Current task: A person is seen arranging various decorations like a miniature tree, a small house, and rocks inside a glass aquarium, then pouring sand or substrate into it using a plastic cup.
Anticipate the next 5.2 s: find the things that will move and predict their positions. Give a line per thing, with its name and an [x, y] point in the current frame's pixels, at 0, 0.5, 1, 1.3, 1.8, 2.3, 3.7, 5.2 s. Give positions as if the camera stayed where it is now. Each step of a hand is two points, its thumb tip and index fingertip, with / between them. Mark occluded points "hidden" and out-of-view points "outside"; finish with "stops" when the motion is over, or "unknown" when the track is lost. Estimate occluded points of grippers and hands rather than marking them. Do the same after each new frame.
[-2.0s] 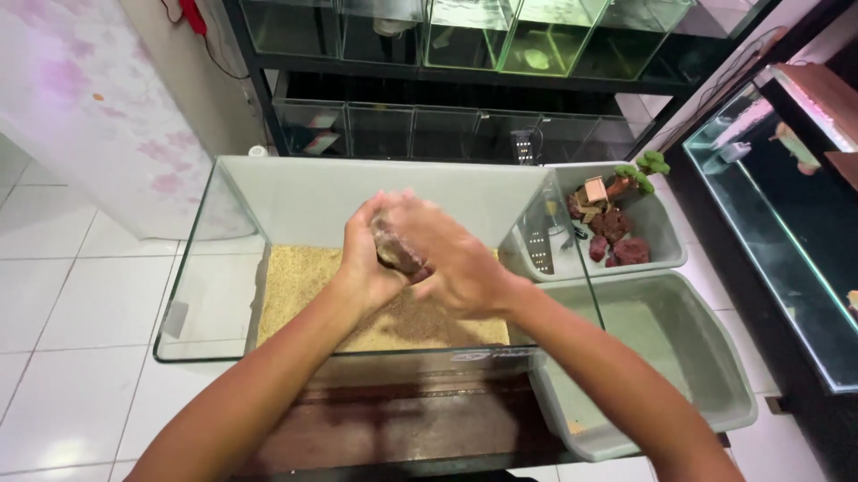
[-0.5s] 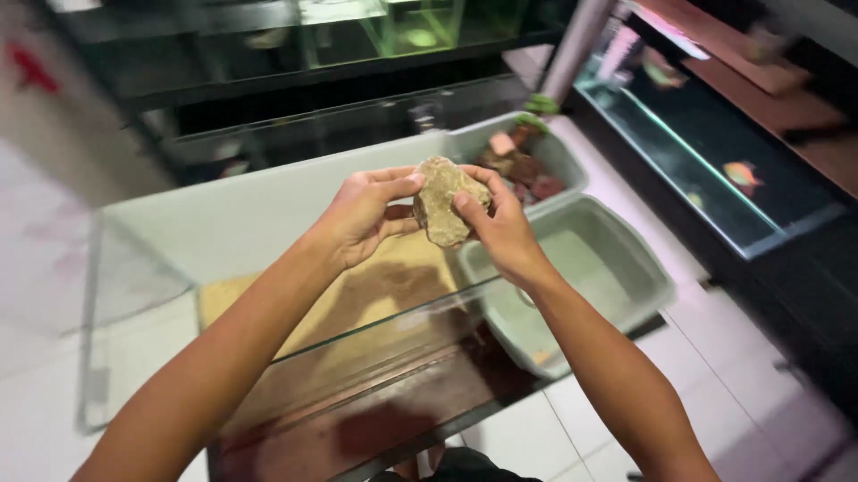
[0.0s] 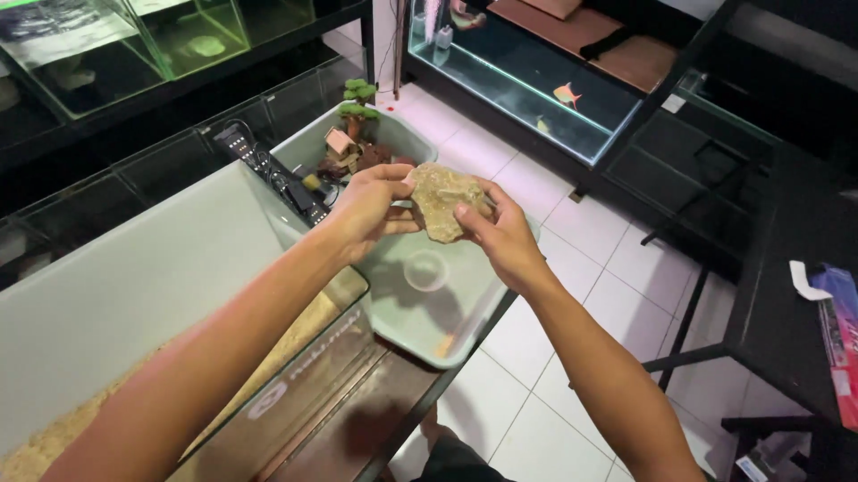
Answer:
pale beige rock: [445, 202] [412, 159] [373, 161] [377, 171] [382, 168] stops
left hand: [414, 180]/[412, 171] [393, 139]/[392, 141] [373, 136]/[370, 141] [367, 140]/[362, 145] [385, 129]/[388, 132] [435, 163]/[437, 158] [220, 355]/[217, 344] [173, 289]/[204, 305]
right hand: [455, 206]/[462, 175] [418, 155]/[416, 125] [389, 164]/[368, 150] [389, 179]/[377, 168] [405, 117]/[387, 120] [445, 158]/[435, 149] [365, 362]/[348, 363] [217, 324]/[231, 306]

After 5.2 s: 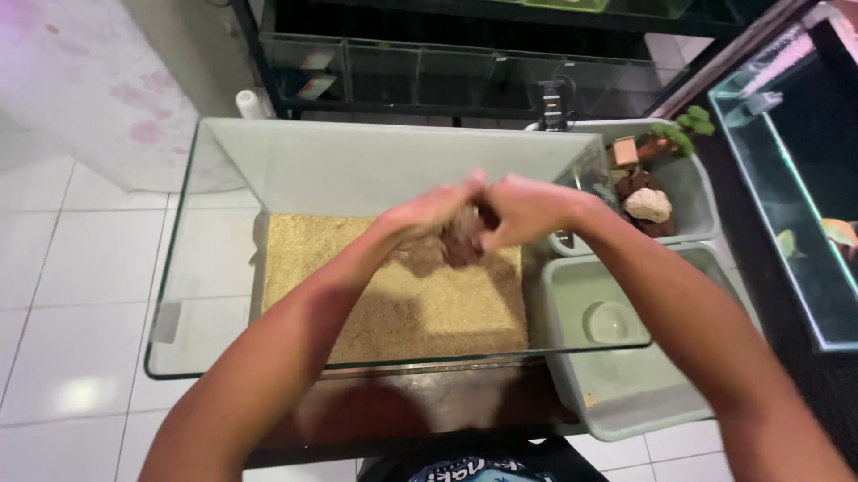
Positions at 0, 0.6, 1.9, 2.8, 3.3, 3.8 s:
reddish-brown lava rock: [463, 237] [460, 182] [497, 212] [857, 290] [748, 190] [670, 179]
left hand: [487, 199]/[481, 223] [456, 142]/[477, 157] [521, 185]/[505, 131] outside/[846, 262] [687, 210]/[720, 167] [668, 190]/[683, 183]
right hand: [485, 247]/[495, 238] [520, 225]/[507, 197] [518, 196]/[502, 168] [839, 292]/outside [734, 205]/[750, 171] [668, 194]/[680, 176]

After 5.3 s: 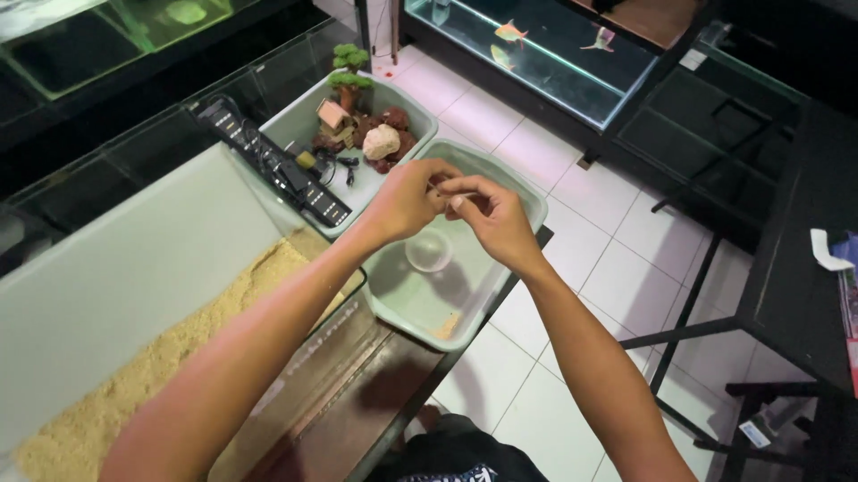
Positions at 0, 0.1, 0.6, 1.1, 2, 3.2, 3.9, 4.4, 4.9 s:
clear plastic cup: [429, 250] [429, 250] [429, 250] [429, 250] [429, 250] [429, 250] [429, 250] [439, 227] [436, 187]
left hand: [450, 196]/[467, 180] [447, 201]/[456, 179] [308, 216]/[311, 202] outside [89, 441]/[89, 420] [373, 162]/[377, 149] [418, 213]/[417, 205] [436, 202]/[420, 191] [420, 172]/[432, 153]
right hand: [453, 198]/[444, 181] [450, 195]/[438, 181] [318, 203]/[300, 197] [216, 285]/[177, 247] [247, 251]/[212, 224] [396, 165]/[381, 138] [443, 218]/[440, 208] [452, 220]/[446, 207] [491, 174]/[477, 164]

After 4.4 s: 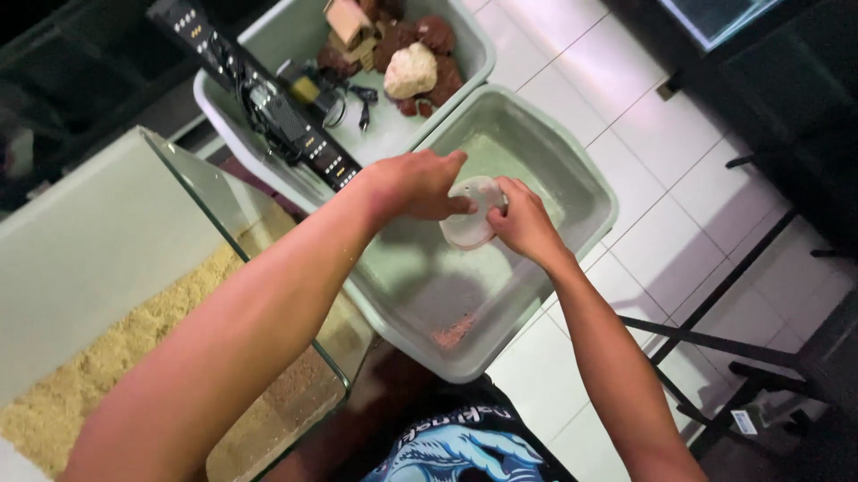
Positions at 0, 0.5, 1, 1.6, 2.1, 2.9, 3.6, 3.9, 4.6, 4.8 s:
clear plastic cup: [472, 213] [478, 174] [440, 221] [1, 457] [35, 402] [196, 334] [153, 432] [162, 401] [134, 397] [125, 393]
left hand: [474, 204]/[455, 175] [458, 166]/[480, 133] [396, 240]/[409, 155] outside outside outside/[6, 396] [20, 427]/[35, 397] [8, 427]/[26, 397] [28, 432]/[70, 411] [34, 417]/[69, 401]
right hand: [492, 212]/[486, 190] [567, 209]/[549, 193] [479, 229]/[463, 181] outside outside [221, 359]/[130, 347] outside/[68, 458] [177, 451]/[92, 399] outside/[55, 392] outside/[44, 393]

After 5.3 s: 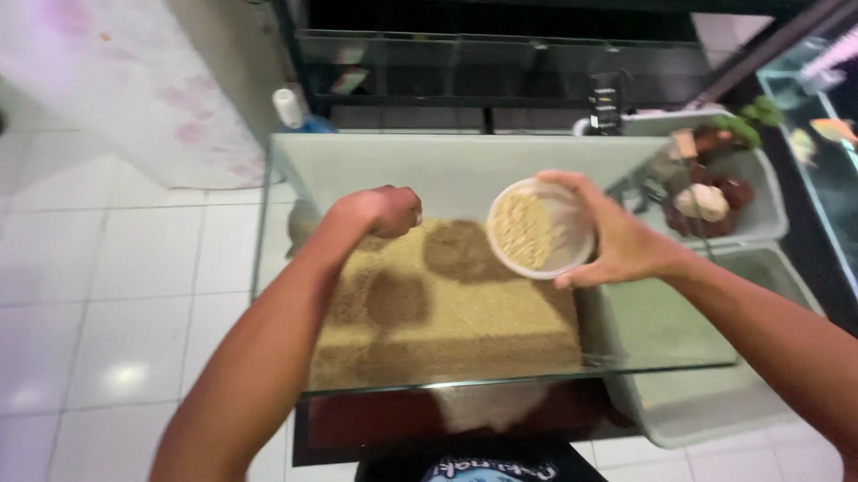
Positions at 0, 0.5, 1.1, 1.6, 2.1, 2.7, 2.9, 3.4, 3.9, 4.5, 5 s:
clear plastic cup: [540, 229] [803, 283] [758, 333] [802, 328] [709, 198] [431, 237] [416, 245] [392, 292] [400, 265] [648, 232] outside
left hand: [412, 218]/[412, 222] [657, 228]/[678, 227] [790, 286]/[805, 287] [809, 292]/[825, 289] [668, 177]/[691, 146] [399, 220]/[392, 216] [399, 225]/[398, 219] [379, 237]/[391, 223] [401, 203]/[393, 215] [626, 178]/[633, 182] [840, 266]/[844, 275]
right hand: [557, 297]/[542, 175] [769, 342]/outside [739, 377]/[776, 314] [775, 371]/[827, 308] [675, 259]/[746, 147] [456, 274]/[420, 198] [437, 275]/[401, 214] [400, 303]/[362, 282] [417, 308]/[397, 227] [633, 290]/[682, 180] [831, 365]/outside

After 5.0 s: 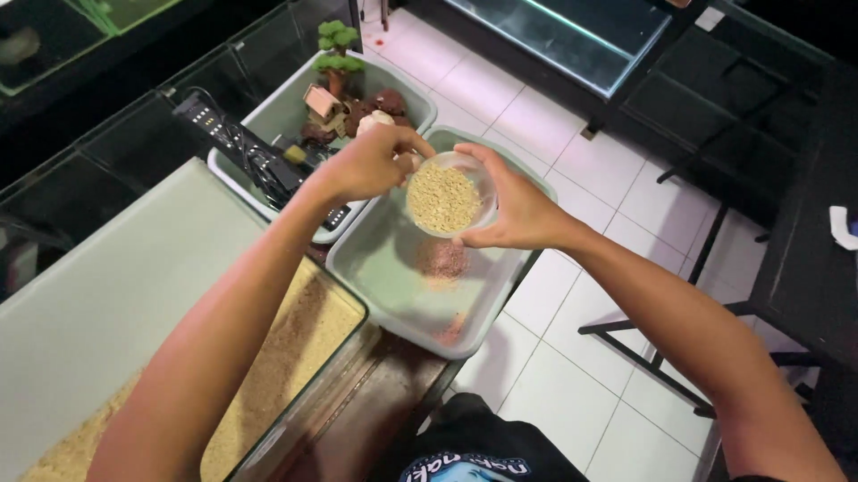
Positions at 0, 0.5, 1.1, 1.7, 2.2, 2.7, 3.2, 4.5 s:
clear plastic cup: [450, 195] [450, 213] [465, 183] [164, 351] [128, 456] outside outside [481, 201]
left hand: [415, 159]/[430, 159] [392, 211]/[395, 205] [425, 164]/[430, 151] [92, 365]/[117, 346] [92, 431]/[92, 413] [83, 449]/[90, 420] outside [449, 175]/[428, 200]
right hand: [459, 247]/[457, 142] [484, 219]/[441, 192] [461, 229]/[475, 136] [221, 383]/[119, 311] [177, 451]/[80, 456] outside outside/[10, 446] [489, 239]/[466, 161]

